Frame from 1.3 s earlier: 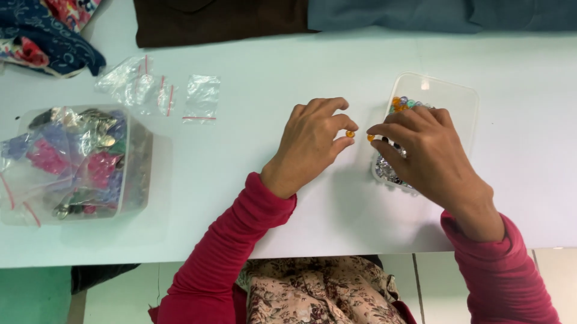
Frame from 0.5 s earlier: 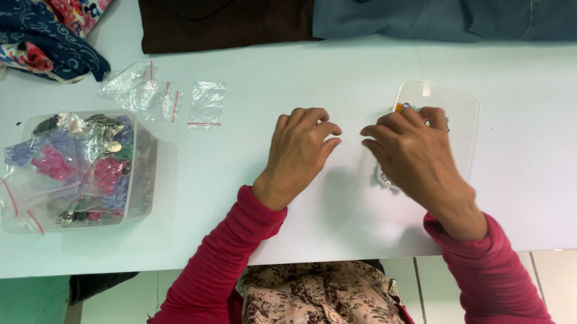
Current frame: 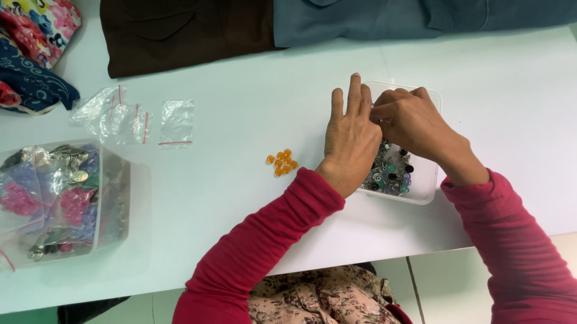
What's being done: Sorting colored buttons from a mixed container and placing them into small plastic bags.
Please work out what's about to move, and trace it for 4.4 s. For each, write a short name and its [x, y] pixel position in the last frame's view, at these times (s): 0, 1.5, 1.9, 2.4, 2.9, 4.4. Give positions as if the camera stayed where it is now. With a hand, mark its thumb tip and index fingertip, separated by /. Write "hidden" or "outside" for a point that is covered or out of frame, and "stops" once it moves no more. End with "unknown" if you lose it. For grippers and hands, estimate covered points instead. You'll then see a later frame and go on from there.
small clear zip bag with red seal: [177, 122] [177, 122] [177, 122] [177, 120] [188, 122] [256, 145]
bunch of orange buttons: [283, 163] [285, 163] [274, 173] [270, 168] stops
left hand: [361, 143]/[360, 133] [280, 173]/[278, 164] [272, 173]/[271, 164] [179, 156]/[178, 147] [183, 157]/[177, 140] [259, 140]/[251, 143]
right hand: [380, 125]/[368, 124] [303, 169]/[303, 161] [281, 170]/[282, 161] [199, 147]/[196, 139] [200, 145]/[206, 147] [252, 158]/[254, 151]

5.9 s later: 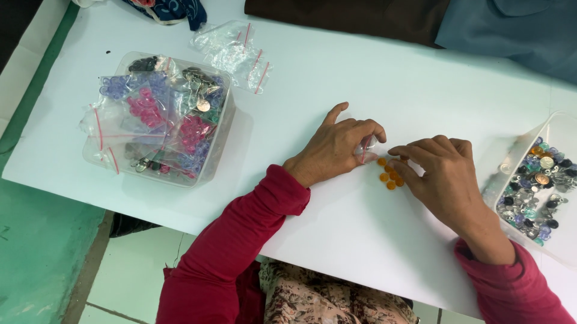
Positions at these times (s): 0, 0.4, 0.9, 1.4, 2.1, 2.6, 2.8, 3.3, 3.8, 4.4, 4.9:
small clear zip bag with red seal: [366, 149] [367, 152] [369, 154] [370, 154] [377, 159] [376, 160] [375, 157] [377, 158] [376, 161] [374, 155] [374, 150]
left hand: [371, 155]/[380, 141] [376, 155]/[381, 144] [369, 159]/[383, 142] [374, 160]/[382, 143] [395, 173]/[397, 154] [399, 180]/[398, 156] [395, 174]/[397, 155] [396, 176]/[397, 155] [397, 178]/[396, 156] [396, 170]/[397, 149] [399, 166]/[394, 143]
right hand: [393, 163]/[394, 152] [386, 161]/[383, 158] [392, 167]/[388, 160] [388, 167]/[387, 162] [393, 160]/[396, 155] [412, 147]/[412, 144] [405, 174]/[405, 159] [404, 177]/[394, 170] [417, 156]/[406, 151] [412, 153]/[406, 146] [390, 181]/[386, 174]

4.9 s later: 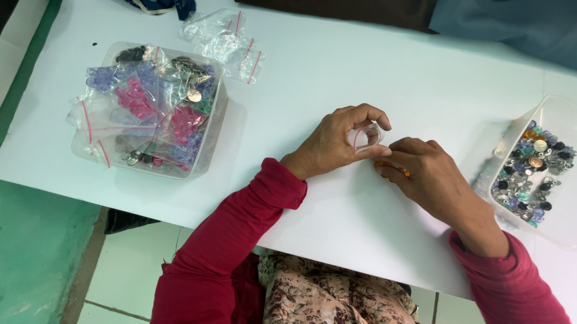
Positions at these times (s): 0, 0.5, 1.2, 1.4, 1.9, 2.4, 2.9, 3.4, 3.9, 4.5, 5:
small clear zip bag with red seal: [365, 138] [368, 143] [368, 149] [370, 148] [361, 137] [365, 141] [363, 138] [374, 154] [372, 150] stops
bunch of orange buttons: [393, 169] [393, 169] [393, 169] [393, 169] [393, 169] [403, 173] [403, 175] [403, 175] [403, 175] [409, 174] [409, 164]
left hand: [390, 153]/[385, 130] [392, 161]/[386, 139] [392, 162]/[387, 140] [392, 166]/[388, 141] [386, 153]/[381, 130] [386, 157]/[383, 134] [388, 155]/[383, 132] [396, 171]/[392, 148] [395, 169]/[392, 144] [393, 165]/[388, 141] [391, 170]/[388, 145]
right hand: [383, 169]/[379, 163] [392, 159]/[385, 149] [387, 157]/[383, 145] [399, 146]/[394, 140] [390, 186]/[381, 167] [386, 178]/[383, 171] [397, 168]/[388, 155] [401, 158]/[397, 150] [407, 151]/[405, 146] [404, 182]/[398, 175] [409, 171]/[398, 167]

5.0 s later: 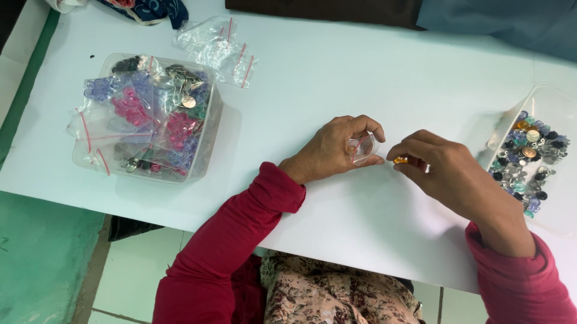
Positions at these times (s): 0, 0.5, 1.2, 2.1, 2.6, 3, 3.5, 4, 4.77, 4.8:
small clear zip bag with red seal: [361, 148] [367, 154] [376, 148] [387, 128] [387, 130] [385, 127] [392, 138] [390, 136] [388, 127] [388, 126]
bunch of orange buttons: [400, 160] [387, 161] [367, 162] [380, 136] [372, 145] [372, 140] [370, 144] [368, 144] [377, 141] [377, 141]
left hand: [383, 166]/[379, 142] [389, 171]/[383, 144] [383, 137]/[406, 110] [376, 141]/[371, 125] [375, 135]/[367, 133] [375, 154]/[370, 135] [374, 155]/[366, 144] [376, 158]/[369, 144] [374, 138]/[366, 136] [374, 138]/[365, 136]
right hand: [401, 167]/[390, 163] [385, 164]/[379, 154] [375, 156]/[376, 147] [387, 133]/[391, 131] [384, 141]/[386, 137] [388, 135]/[389, 136] [383, 140]/[384, 137] [379, 142]/[383, 137] [385, 137]/[386, 137] [385, 137]/[386, 137]

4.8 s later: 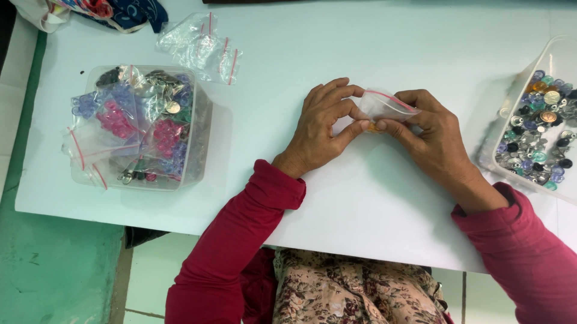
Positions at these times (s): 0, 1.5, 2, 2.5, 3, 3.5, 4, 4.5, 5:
small clear zip bag with red seal: [383, 110] [372, 117] [380, 115] [385, 118] [389, 116] [390, 114] [379, 113] stops
bunch of orange buttons: [372, 128] [372, 132] [382, 133] [384, 140] [369, 131] [373, 136] [379, 130] [379, 130] [365, 141]
left hand: [369, 124]/[360, 123] [369, 129]/[363, 126] [376, 136]/[361, 133] [377, 140]/[359, 138] [373, 126]/[366, 124] [371, 127]/[365, 124] [373, 128]/[359, 125] [374, 129]/[359, 128] [374, 127]/[368, 120]
right hand: [381, 122]/[383, 121] [381, 124]/[386, 123] [392, 117]/[394, 117] [381, 125]/[383, 121] [377, 131]/[383, 120] [379, 127]/[384, 121] [388, 119]/[390, 115] [388, 123]/[392, 116] [372, 135]/[378, 127]

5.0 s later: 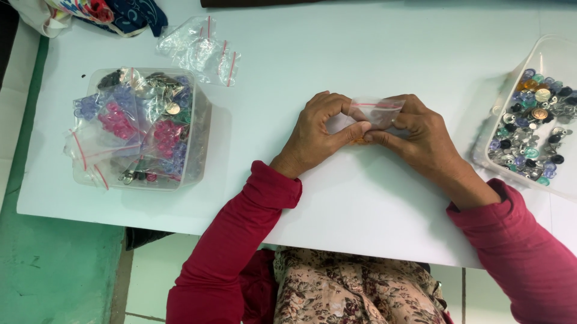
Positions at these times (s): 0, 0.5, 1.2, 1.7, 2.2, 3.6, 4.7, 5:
small clear zip bag with red seal: [374, 117] [380, 127] [369, 120] [375, 114] [378, 117] [367, 141] [378, 139] [378, 137]
bunch of orange buttons: [360, 140] [359, 139] [359, 138] [355, 125] hidden [368, 151] [360, 157] hidden
left hand: [368, 127]/[362, 120] [373, 133]/[362, 128] [361, 119]/[350, 121] [367, 134]/[356, 124] [368, 134]/[354, 127] [371, 130]/[367, 126] [368, 129]/[366, 128] [364, 127]/[363, 128]
right hand: [366, 135]/[372, 127] [363, 143]/[368, 132] [372, 132]/[377, 128] [376, 129]/[382, 127] [373, 132]/[377, 127] [377, 131]/[375, 121] [351, 153]/[354, 141] [349, 157]/[353, 144]

